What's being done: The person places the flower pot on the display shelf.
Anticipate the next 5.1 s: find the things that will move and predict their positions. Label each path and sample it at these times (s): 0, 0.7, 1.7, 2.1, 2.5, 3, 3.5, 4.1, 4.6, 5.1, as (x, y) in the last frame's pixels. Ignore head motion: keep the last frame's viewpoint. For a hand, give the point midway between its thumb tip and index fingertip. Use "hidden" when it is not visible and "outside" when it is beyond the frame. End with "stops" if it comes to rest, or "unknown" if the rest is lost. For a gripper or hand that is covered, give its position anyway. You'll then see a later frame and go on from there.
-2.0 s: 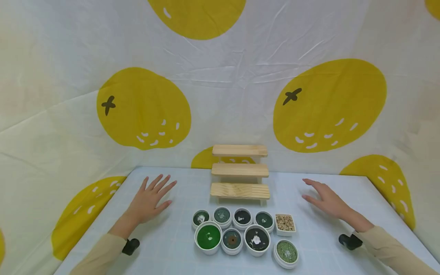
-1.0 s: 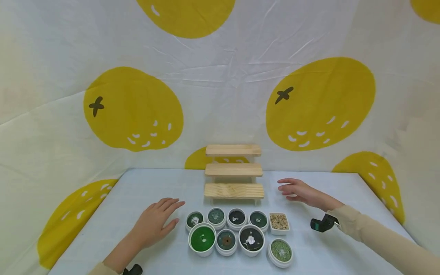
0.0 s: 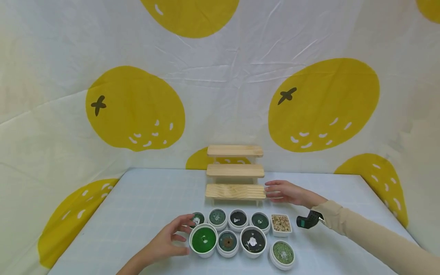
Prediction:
tall white pot with bright green filling: (203, 241) (203, 241) (204, 247) (204, 248) (205, 247) (205, 240) (209, 225) (218, 211) (224, 203) (231, 190)
left hand: (192, 235) (195, 244) (203, 248) (204, 249) (205, 248) (205, 241) (209, 226) (218, 211) (224, 203) (231, 190)

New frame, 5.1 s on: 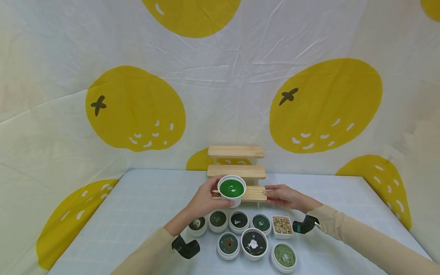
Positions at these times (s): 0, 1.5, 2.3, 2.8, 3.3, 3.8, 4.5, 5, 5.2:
tall white pot with bright green filling: (232, 191) (248, 156) (254, 146) stops
left hand: (232, 191) (248, 156) (254, 145) (254, 144) (255, 143) (254, 141) (249, 142) (244, 150) (242, 156)

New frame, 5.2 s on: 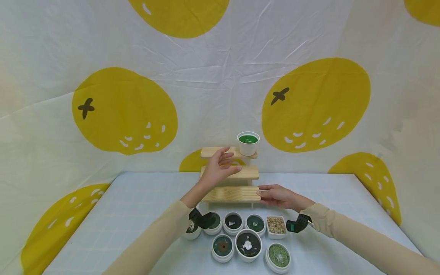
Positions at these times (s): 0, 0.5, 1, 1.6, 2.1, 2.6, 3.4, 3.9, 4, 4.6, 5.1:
left hand: (235, 157) (227, 168) (215, 179) (200, 197) (188, 211) (186, 222) (188, 227) stops

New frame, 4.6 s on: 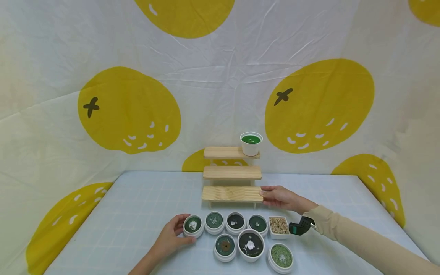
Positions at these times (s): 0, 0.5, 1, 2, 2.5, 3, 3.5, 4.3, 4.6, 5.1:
small round pot, dark green with white patch: (193, 226) (193, 225) (193, 225) (194, 217) (201, 207) (213, 188) (219, 174) (224, 153) (226, 149) (227, 145)
left hand: (192, 230) (192, 229) (192, 230) (193, 220) (201, 210) (212, 190) (218, 175) (224, 155) (227, 151) (229, 147)

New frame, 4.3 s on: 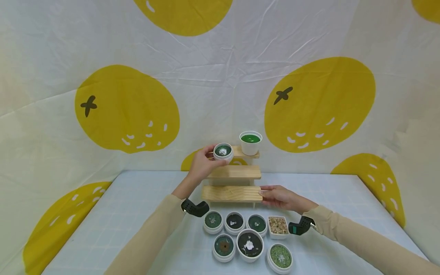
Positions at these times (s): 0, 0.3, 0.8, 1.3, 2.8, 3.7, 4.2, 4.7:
small round pot, dark green with white patch: (223, 153) (225, 149) (227, 145) stops
left hand: (223, 154) (226, 150) (228, 146) (231, 146) (231, 145) (223, 148) (217, 157) (216, 173)

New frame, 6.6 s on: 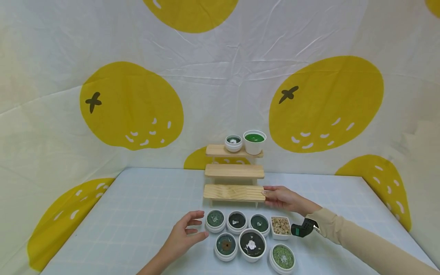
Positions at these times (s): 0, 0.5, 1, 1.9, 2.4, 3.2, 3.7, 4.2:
left hand: (205, 224) (209, 224) (212, 223) (214, 222) (215, 224) (216, 223) (214, 223) (211, 221)

